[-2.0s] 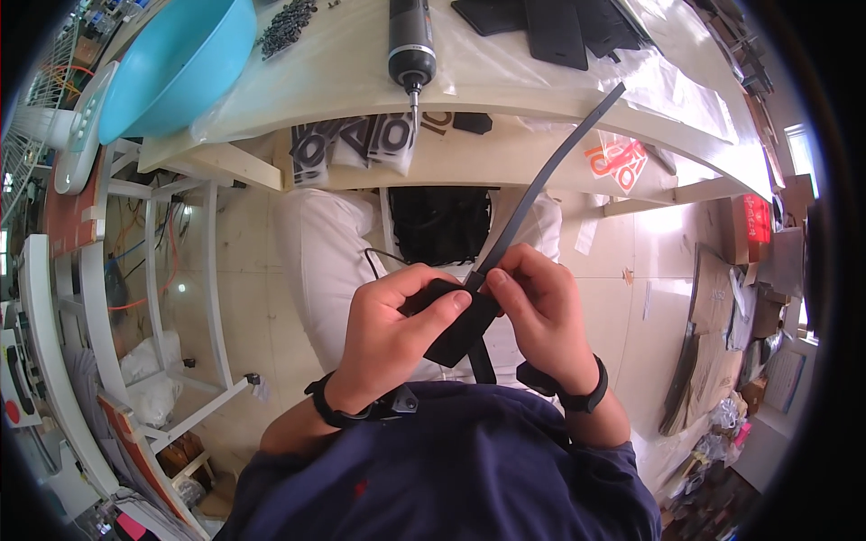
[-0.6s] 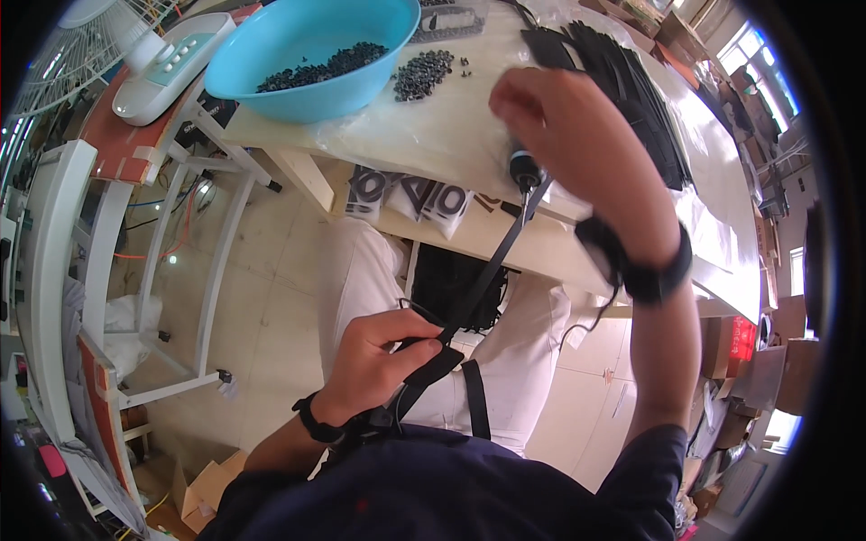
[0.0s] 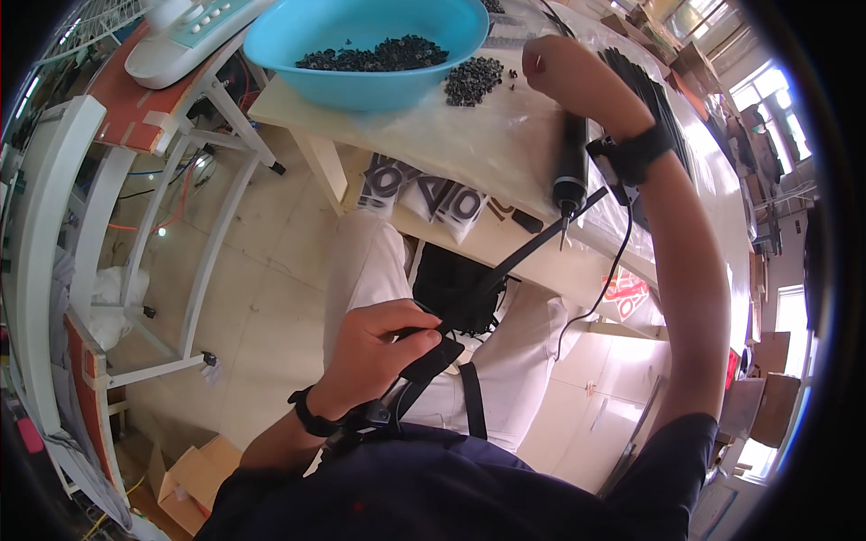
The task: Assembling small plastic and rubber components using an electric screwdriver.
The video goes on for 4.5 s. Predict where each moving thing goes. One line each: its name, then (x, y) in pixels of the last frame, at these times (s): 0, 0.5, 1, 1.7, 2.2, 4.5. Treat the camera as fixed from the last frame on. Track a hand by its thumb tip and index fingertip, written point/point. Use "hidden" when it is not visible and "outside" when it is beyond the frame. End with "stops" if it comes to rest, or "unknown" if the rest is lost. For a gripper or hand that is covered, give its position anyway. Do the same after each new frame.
black rectangular tag: (430, 360) (492, 363) (492, 401) (489, 410) (494, 415) (477, 385)
black rubber strap: (514, 260) (541, 287) (579, 488) (537, 512) (525, 523) (512, 313)
left hand: (429, 339)/(436, 331) (475, 362)/(489, 348) (491, 442)/(518, 457) (497, 453)/(517, 469) (497, 447)/(519, 457) (470, 375)/(487, 360)
right hand: (536, 81)/(535, 74) (546, 375)/(550, 365) (526, 429)/(536, 424) (518, 451)/(532, 443) (516, 446)/(528, 435) (512, 365)/(519, 359)

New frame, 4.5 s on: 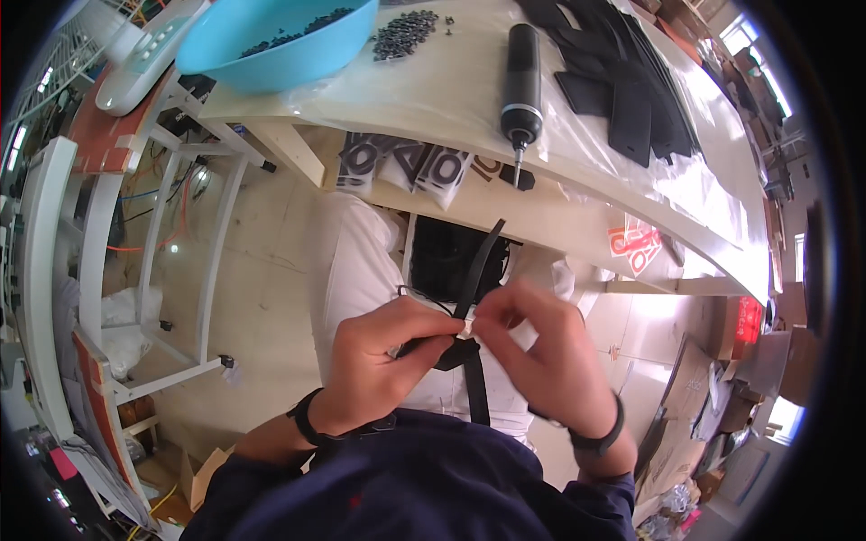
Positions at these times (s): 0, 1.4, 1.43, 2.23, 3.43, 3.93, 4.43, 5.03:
black rectangular tag: (449, 353) (386, 319) (385, 319) (447, 330) hidden hidden hidden (417, 338)
black rubber strap: (478, 268) (405, 253) (405, 254) (435, 262) (431, 258) (428, 259) (428, 257) (430, 251)
small dark screw cap: hidden hidden hidden (448, 307) (471, 315) (465, 310) (461, 308) (457, 306)
left hand: (441, 342)/(456, 323) (394, 315)/(404, 297) (394, 316)/(404, 297) (432, 317)/(443, 292) (441, 320)/(463, 301) (435, 313)/(450, 296) (437, 314)/(454, 292) (434, 308)/(435, 286)
right hand: (483, 327)/(490, 319) (441, 28)/(437, 22) (442, 27)/(438, 21) (468, 316)/(466, 299) (469, 323)/(479, 314) (460, 325)/(474, 311) (462, 311)/(475, 307) (465, 313)/(469, 307)

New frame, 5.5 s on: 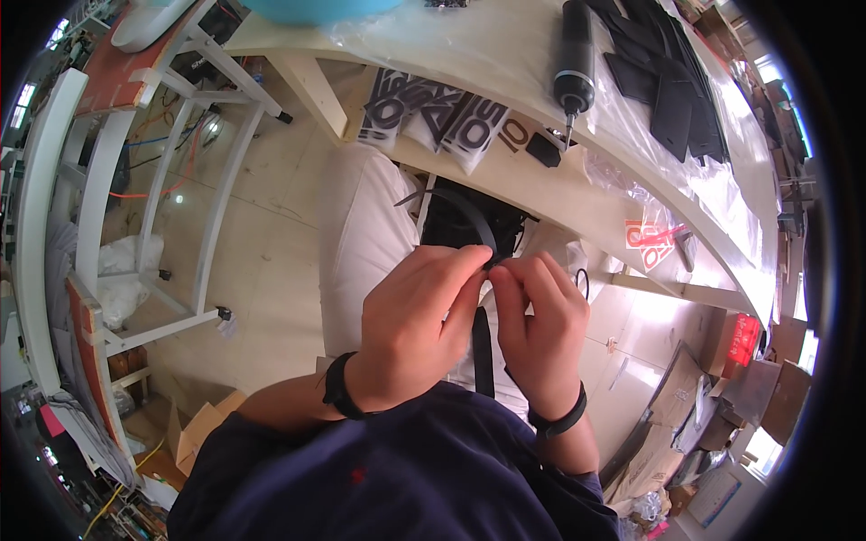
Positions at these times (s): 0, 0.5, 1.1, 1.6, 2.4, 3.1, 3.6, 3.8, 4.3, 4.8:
black rectangular tag: hidden hidden (445, 278) (609, 108) outside stops
black rubber strap: (465, 208) (466, 201) (461, 204) (636, 66) outside outside outside outside outside hidden
black rectangular tag: (671, 120) (671, 120) (671, 120) (671, 120) (671, 120) (671, 120) (661, 122) (650, 140) (657, 313) (610, 333)
black rubber strap: hidden hidden hidden hidden hidden hidden hidden (699, 93) (773, 216) (591, 278)
left hand: (468, 269)/(481, 248) (473, 265)/(484, 243) (475, 257)/(485, 238) outside outside outside (632, 156)/(653, 136) (622, 175)/(637, 167) (674, 282)/(680, 286) (621, 310)/(628, 315)
right hand: (493, 283)/(504, 272) (495, 273)/(509, 266) (492, 264)/(505, 270) (554, 265)/(544, 277) (612, 233)/(606, 246) (664, 128)/(680, 129) (722, 140)/(720, 137) (712, 134)/(711, 132) (784, 288)/(779, 267) (612, 406)/(610, 401)

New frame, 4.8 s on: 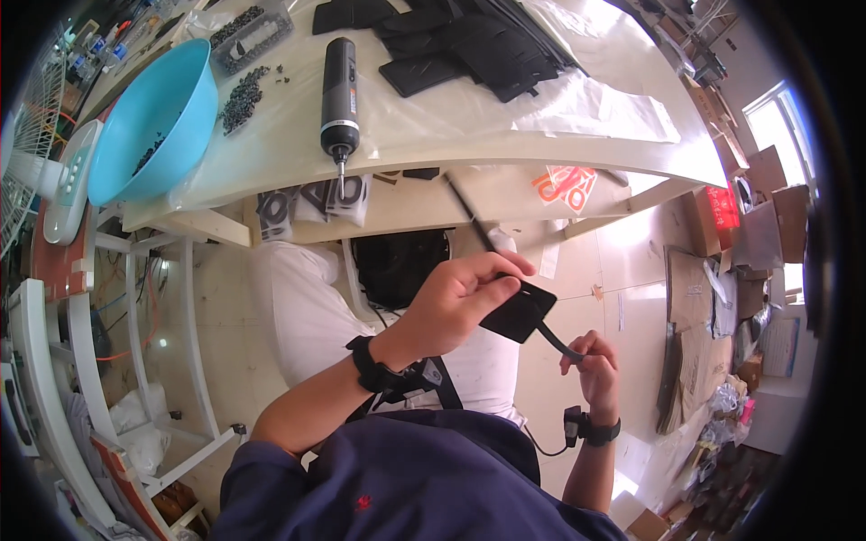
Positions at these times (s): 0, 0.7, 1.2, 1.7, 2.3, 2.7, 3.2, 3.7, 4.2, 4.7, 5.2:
black rectangular tag: (517, 310) (436, 299) (423, 338) (397, 346) (412, 364) (414, 364) (409, 360) (391, 361) stops
black rubber strap: (503, 260) (493, 287) (467, 287) (469, 290) (453, 290) (448, 289) (441, 284) (433, 277) (441, 278) (434, 284) (431, 278)
left hand: (512, 285)/(527, 284) (405, 279)/(421, 271) (402, 296)/(422, 293) (391, 337)/(399, 293) (406, 369)/(424, 310) (407, 366)/(426, 306) (407, 360)/(420, 333) (396, 345)/(391, 320) (405, 340)/(405, 334) stops
right hand: (588, 362)/(582, 359) (504, 307)/(497, 279) (449, 294)/(431, 284) (480, 285)/(473, 281) (454, 293)/(458, 290) (444, 295)/(450, 295) (435, 305)/(439, 305) (416, 328)/(423, 298) (421, 316)/(437, 289) (421, 317)/(434, 287) (415, 318)/(429, 283)

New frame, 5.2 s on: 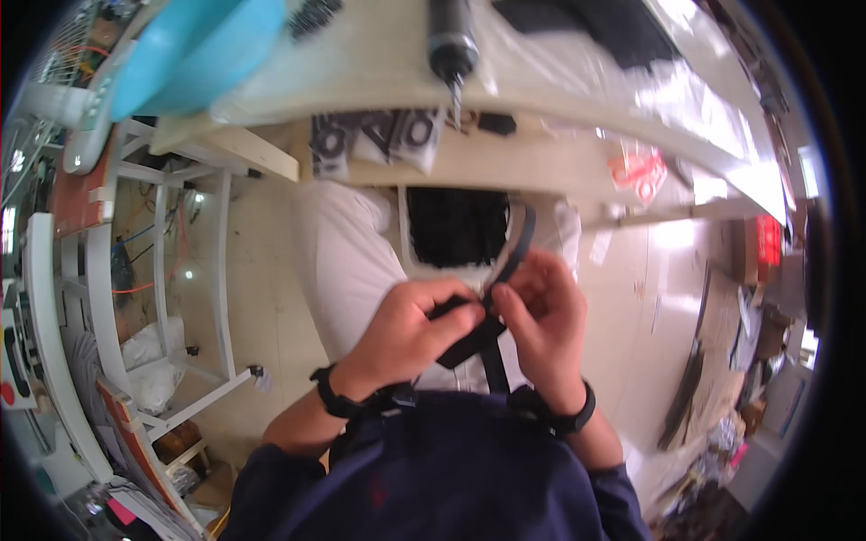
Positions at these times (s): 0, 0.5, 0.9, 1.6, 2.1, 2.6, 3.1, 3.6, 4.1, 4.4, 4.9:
black rectangular tag: (467, 335) (402, 314) (378, 307) (415, 312) (475, 333) (428, 322) (425, 323) (456, 327) (461, 359) (456, 343) (427, 308)
black rubber strap: (521, 246) (408, 229) (382, 221) (419, 223) (495, 257) (632, 336) (661, 414) (687, 342) (558, 271) (537, 261) (483, 229)
small dark screw post: hidden hidden hidden (443, 286) (469, 328) (499, 375) (495, 373) hidden hidden hidden hidden
left hand: (474, 313)/(476, 312) (397, 290)/(404, 286) (374, 288)/(381, 285) (406, 294)/(410, 288) (455, 334)/(456, 325) (465, 386)/(476, 392) (463, 382)/(475, 387) (473, 375)/(477, 378) (467, 357)/(466, 345) (468, 332)/(465, 322) (445, 301)/(452, 272)
right hand: (497, 289)/(517, 252) (399, 1)/outside outside (456, 287)/(463, 280) (496, 325)/(498, 312) (514, 425)/(518, 417) (504, 428)/(506, 424) (508, 423)/(517, 416) (503, 336)/(507, 319) (495, 327)/(507, 311) (468, 291)/(484, 256)

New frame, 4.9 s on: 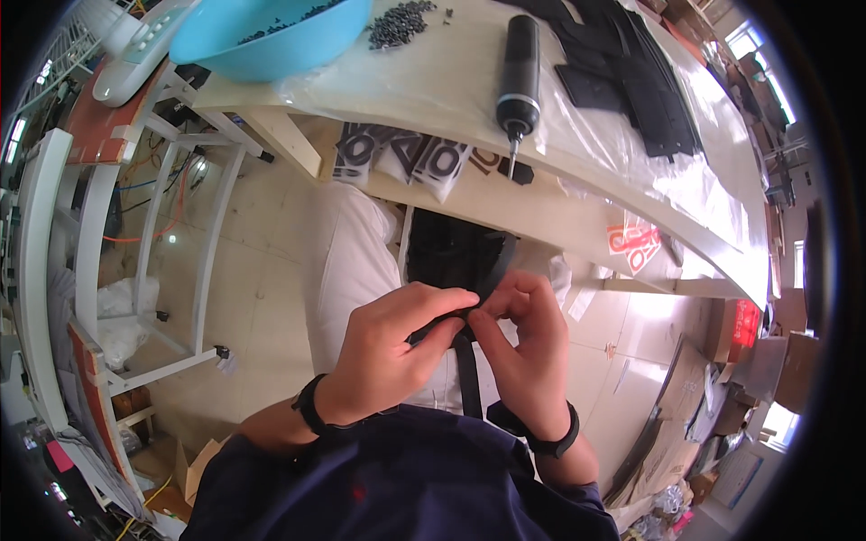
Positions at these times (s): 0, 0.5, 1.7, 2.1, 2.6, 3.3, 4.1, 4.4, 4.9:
black rectangular tag: (436, 326) (397, 297) (385, 293) (445, 315) hidden hidden hidden hidden hidden
black rubber strap: (499, 265) (389, 225) (387, 220) (439, 239) (448, 252) (426, 228) (435, 217) (428, 220) (432, 228)
small dark screw cap: hidden hidden hidden (468, 296) (477, 309) (469, 294) (459, 280) (452, 278) hidden
left hand: (452, 323)/(466, 297) (384, 283)/(393, 273) (384, 279)/(395, 259) (441, 300)/(454, 275) (454, 310)/(475, 285) (449, 294)/(461, 260) (438, 282)/(447, 245) (436, 282)/(447, 247) (430, 286)/(441, 253)
right hand: (473, 317)/(495, 289) (488, 18)/(486, 14) (471, 84)/(457, 76) (476, 310)/(477, 295) (487, 320)/(488, 309) (476, 294)/(484, 288) (466, 296)/(475, 281) (462, 289)/(467, 278) (458, 291)/(461, 277)

